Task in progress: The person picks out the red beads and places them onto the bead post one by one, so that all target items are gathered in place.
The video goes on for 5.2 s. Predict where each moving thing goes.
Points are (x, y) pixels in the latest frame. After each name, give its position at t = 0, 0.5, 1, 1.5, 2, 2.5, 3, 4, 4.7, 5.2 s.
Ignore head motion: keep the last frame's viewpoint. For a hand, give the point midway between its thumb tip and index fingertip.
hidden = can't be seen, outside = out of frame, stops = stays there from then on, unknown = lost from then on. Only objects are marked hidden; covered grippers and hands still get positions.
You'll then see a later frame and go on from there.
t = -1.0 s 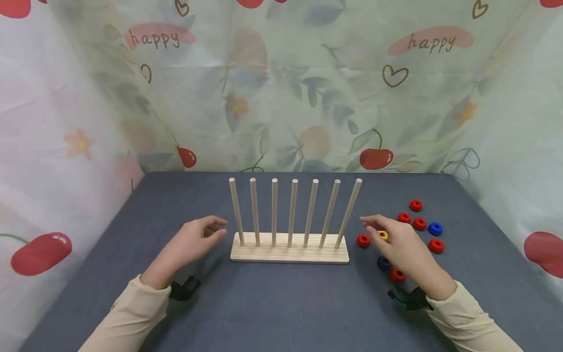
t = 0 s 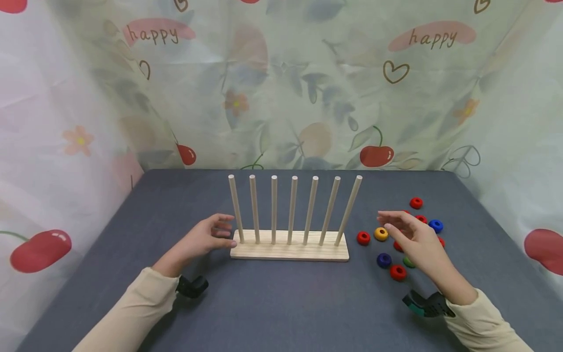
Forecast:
left hand: (238, 227) (240, 229) (240, 230) (241, 235) (241, 241) stops
right hand: (376, 218) (369, 224) (363, 221) (360, 223) (356, 227) (352, 231) (352, 234) (355, 235) (355, 235) (359, 225)

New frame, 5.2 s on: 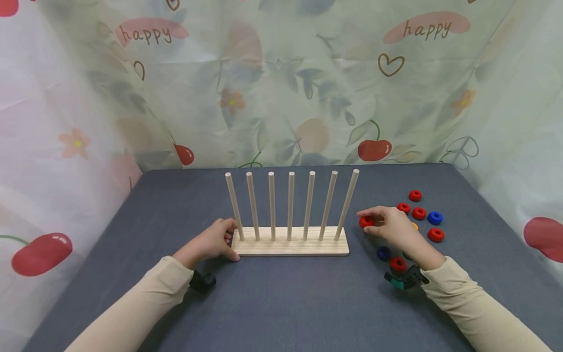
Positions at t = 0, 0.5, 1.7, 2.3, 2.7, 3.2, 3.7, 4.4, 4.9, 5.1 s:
red wooden bead: (366, 222) (374, 208) (373, 151) (333, 149) (308, 153) (293, 168) stops
right hand: (358, 220) (366, 207) (365, 153) (329, 152) (304, 156) (289, 170) stops

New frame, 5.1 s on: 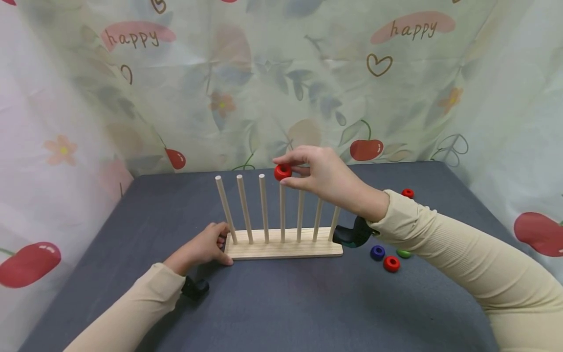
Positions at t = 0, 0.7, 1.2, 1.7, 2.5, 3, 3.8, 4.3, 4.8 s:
red wooden bead: (282, 172) (281, 182) (283, 240) stops
right hand: (279, 175) (279, 177) (279, 178) (279, 176) (306, 167) (343, 173) (371, 210) (373, 234) (380, 244)

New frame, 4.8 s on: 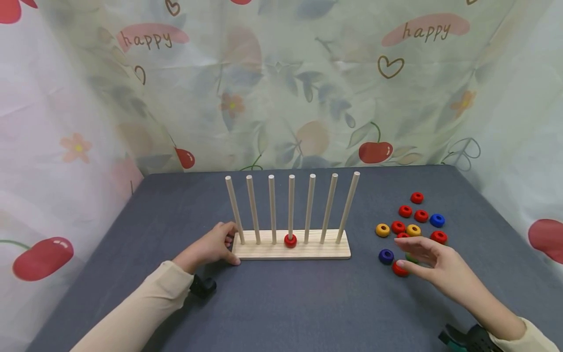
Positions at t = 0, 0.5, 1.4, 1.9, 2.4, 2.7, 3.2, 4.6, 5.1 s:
red wooden bead: (400, 269) (400, 269) (400, 268) (400, 267) (400, 268) (400, 268) (400, 264) (384, 236) (374, 228)
right hand: (390, 247) (392, 258) (390, 263) (390, 264) (390, 264) (391, 264) (390, 260) (376, 232) (365, 226)

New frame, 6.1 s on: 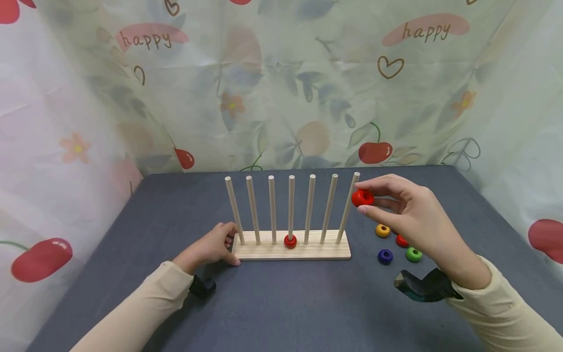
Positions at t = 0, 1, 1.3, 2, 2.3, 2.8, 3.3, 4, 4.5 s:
red wooden bead: (362, 198) (335, 179) (326, 175) (304, 169) (297, 168) (295, 171) (293, 172) stops
right hand: (355, 199) (329, 180) (320, 177) (298, 171) (291, 170) (289, 172) (288, 174) stops

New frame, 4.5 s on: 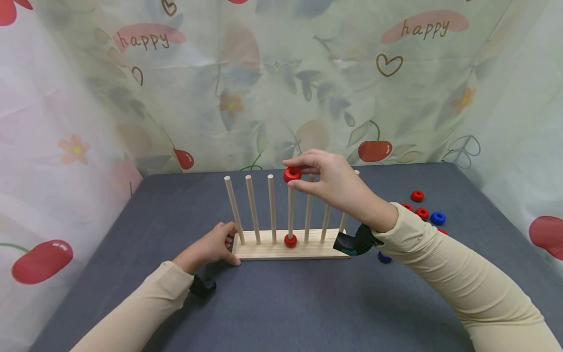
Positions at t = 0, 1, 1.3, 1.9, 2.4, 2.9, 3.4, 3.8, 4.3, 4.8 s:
red wooden bead: (292, 175) (290, 235) stops
right hand: (287, 178) (288, 176) (288, 175) (296, 177) (306, 189) (323, 198) (339, 200) (348, 208) (356, 218) (374, 226)

